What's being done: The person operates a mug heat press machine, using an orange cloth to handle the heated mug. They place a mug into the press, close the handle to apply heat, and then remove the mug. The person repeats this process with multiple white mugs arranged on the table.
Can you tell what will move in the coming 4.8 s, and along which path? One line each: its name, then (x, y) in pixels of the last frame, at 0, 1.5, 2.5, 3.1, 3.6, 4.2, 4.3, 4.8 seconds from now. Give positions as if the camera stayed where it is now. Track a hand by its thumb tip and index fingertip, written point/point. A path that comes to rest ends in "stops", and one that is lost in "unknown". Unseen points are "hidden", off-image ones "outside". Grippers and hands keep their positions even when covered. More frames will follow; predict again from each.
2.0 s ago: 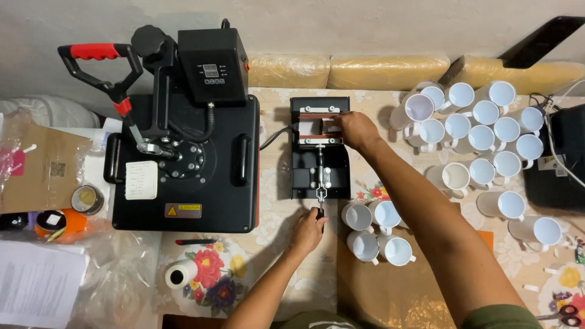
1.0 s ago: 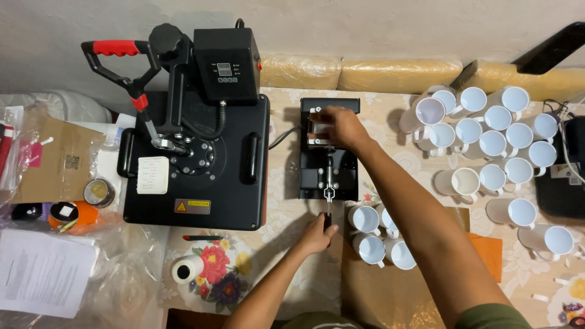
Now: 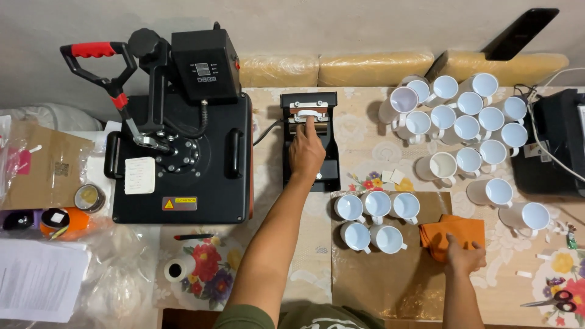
orange cloth: (452, 238) (463, 252) (463, 252) (453, 252) (451, 250) (373, 180) (347, 172) (330, 174)
left hand: (313, 136)/(311, 117) (308, 119)/(304, 123) stops
right hand: (450, 231)/(473, 244) (326, 196)/(326, 167) (324, 178)/(322, 163) (467, 232)/(499, 240) (468, 247)/(469, 254) (383, 174)/(393, 169) (353, 163)/(356, 157) (323, 183)/(325, 146)

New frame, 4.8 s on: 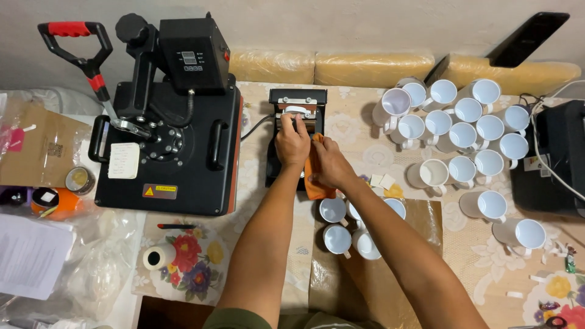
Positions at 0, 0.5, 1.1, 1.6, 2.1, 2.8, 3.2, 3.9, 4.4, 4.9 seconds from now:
orange cloth: (316, 172) (320, 165) (307, 171) (305, 171) (315, 154) (317, 154) stops
right hand: (309, 181)/(314, 143) (315, 165)/(324, 140) (304, 191)/(307, 151) stops

